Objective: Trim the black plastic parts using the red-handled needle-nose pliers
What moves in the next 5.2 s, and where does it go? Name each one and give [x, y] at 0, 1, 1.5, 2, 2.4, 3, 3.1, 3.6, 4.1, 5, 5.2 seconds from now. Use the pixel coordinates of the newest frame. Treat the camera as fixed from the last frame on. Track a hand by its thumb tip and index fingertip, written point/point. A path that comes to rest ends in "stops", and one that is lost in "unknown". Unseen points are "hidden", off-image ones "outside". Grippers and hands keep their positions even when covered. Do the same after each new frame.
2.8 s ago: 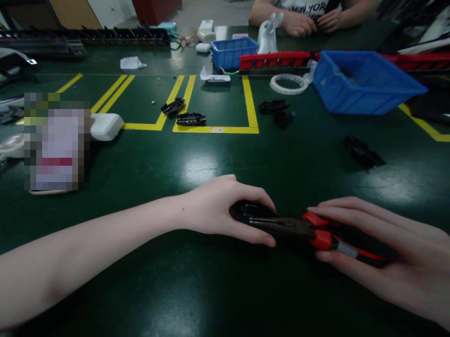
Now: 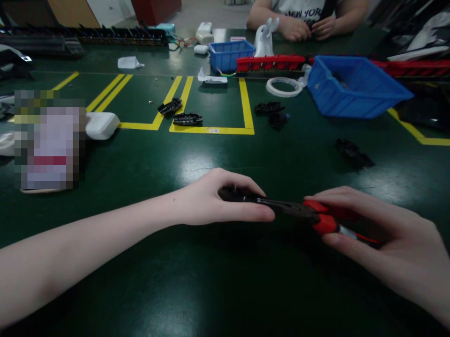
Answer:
red-handled needle-nose pliers: [319, 216] [350, 236] [408, 286] [308, 270] [288, 252] [289, 210] [298, 208] [320, 217] [323, 212] [307, 184] [304, 170]
black plastic part: [240, 198] [254, 227] [254, 227] [254, 227] hidden hidden hidden hidden hidden [248, 208] [256, 213]
right hand: [314, 226]/[308, 204] [339, 243]/[372, 213] unknown

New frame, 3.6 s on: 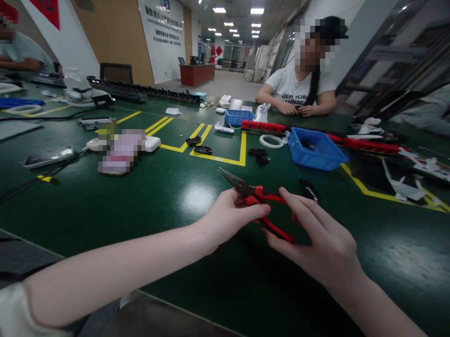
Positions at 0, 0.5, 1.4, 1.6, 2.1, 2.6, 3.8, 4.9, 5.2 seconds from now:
red-handled needle-nose pliers: [257, 197] [259, 194] [266, 194] [265, 186] [265, 192] [266, 192] [260, 199] stops
black plastic part: hidden hidden [230, 202] [234, 206] [232, 198] [231, 191] stops
left hand: [273, 207]/[271, 195] [275, 211]/[272, 195] [230, 216]/[242, 197] [231, 222]/[253, 188] [235, 209]/[242, 199] [239, 200]/[238, 190] [238, 206]/[237, 196] [239, 202]/[237, 189] [238, 203]/[236, 190]
right hand: [270, 224]/[279, 187] [270, 220]/[281, 184] [266, 196]/[268, 177] [264, 189]/[269, 171] [266, 200]/[265, 179] [270, 193]/[263, 177] [259, 207]/[256, 185] [258, 203]/[257, 186] [259, 202]/[257, 187]

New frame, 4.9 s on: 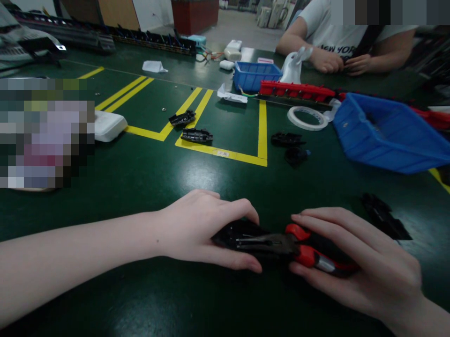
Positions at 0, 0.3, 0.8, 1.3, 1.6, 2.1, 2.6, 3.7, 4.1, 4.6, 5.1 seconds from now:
left hand: [262, 275]/[253, 227] [260, 276]/[252, 229] [257, 277]/[252, 231] [258, 278]/[250, 230] [259, 276]/[247, 232] [258, 277]/[240, 234] [257, 279]/[241, 234] [257, 280]/[243, 235] [254, 276]/[243, 233] [256, 265]/[243, 229] [256, 264]/[243, 229]
right hand: [293, 252]/[293, 220] [295, 252]/[295, 223] [293, 248]/[288, 225] [299, 248]/[290, 229] [297, 245]/[289, 227] [298, 246]/[288, 229] [297, 246]/[289, 227] [299, 244]/[288, 225] [299, 250]/[290, 232] [296, 248]/[290, 224] [295, 246]/[288, 222]

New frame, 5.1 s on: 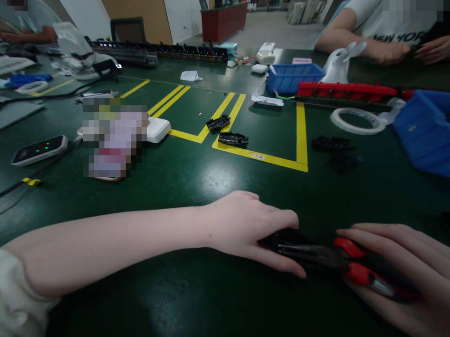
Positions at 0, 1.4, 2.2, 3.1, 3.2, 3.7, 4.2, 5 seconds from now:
red-handled needle-nose pliers: [350, 261] [344, 250] [356, 242] [355, 234] [355, 237] [343, 237] [350, 240] [353, 239]
black plastic part: [285, 243] [284, 247] [283, 245] [280, 247] [279, 248] [277, 246] [278, 246] [274, 238]
left hand: [305, 274]/[285, 236] [281, 262]/[312, 241] [271, 277]/[316, 220] [300, 297]/[294, 222] [301, 295]/[294, 222] [294, 283]/[290, 219] [293, 279]/[289, 223] [291, 272]/[288, 215]
right hand: [345, 264]/[337, 237] [351, 248]/[327, 219] [367, 234]/[340, 208] [365, 229]/[349, 213] [362, 230]/[347, 214] [348, 229]/[342, 213] [357, 230]/[350, 221] [364, 227]/[359, 217]

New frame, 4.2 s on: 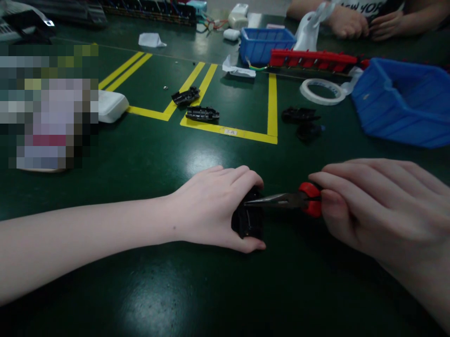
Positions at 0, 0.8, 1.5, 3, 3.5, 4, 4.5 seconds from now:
red-handled needle-nose pliers: [310, 199] [313, 198] [338, 190] [291, 234] [279, 214] [261, 212] [256, 223]
left hand: [261, 242]/[259, 192] [260, 236]/[258, 185] [304, 268]/[311, 197] [318, 275]/[327, 246] [313, 253]/[307, 238] [300, 231]/[297, 229] [311, 251]/[302, 232]
right hand: [316, 189]/[311, 182] [322, 186]/[319, 177] [355, 178]/[331, 168] unknown

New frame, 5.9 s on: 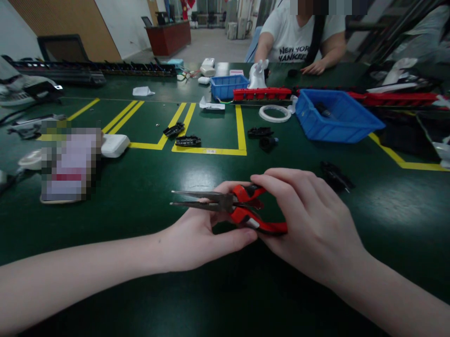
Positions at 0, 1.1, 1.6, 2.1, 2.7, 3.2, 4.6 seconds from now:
red-handled needle-nose pliers: [238, 204] [267, 179] [262, 182] [273, 179] [276, 185] [279, 187] [274, 189]
right hand: [266, 209]/[256, 178] [270, 185]/[267, 163] [268, 187]/[264, 167] [271, 187]/[271, 169] [268, 201]/[268, 180] [283, 180]/[272, 181] [275, 179]/[266, 184]

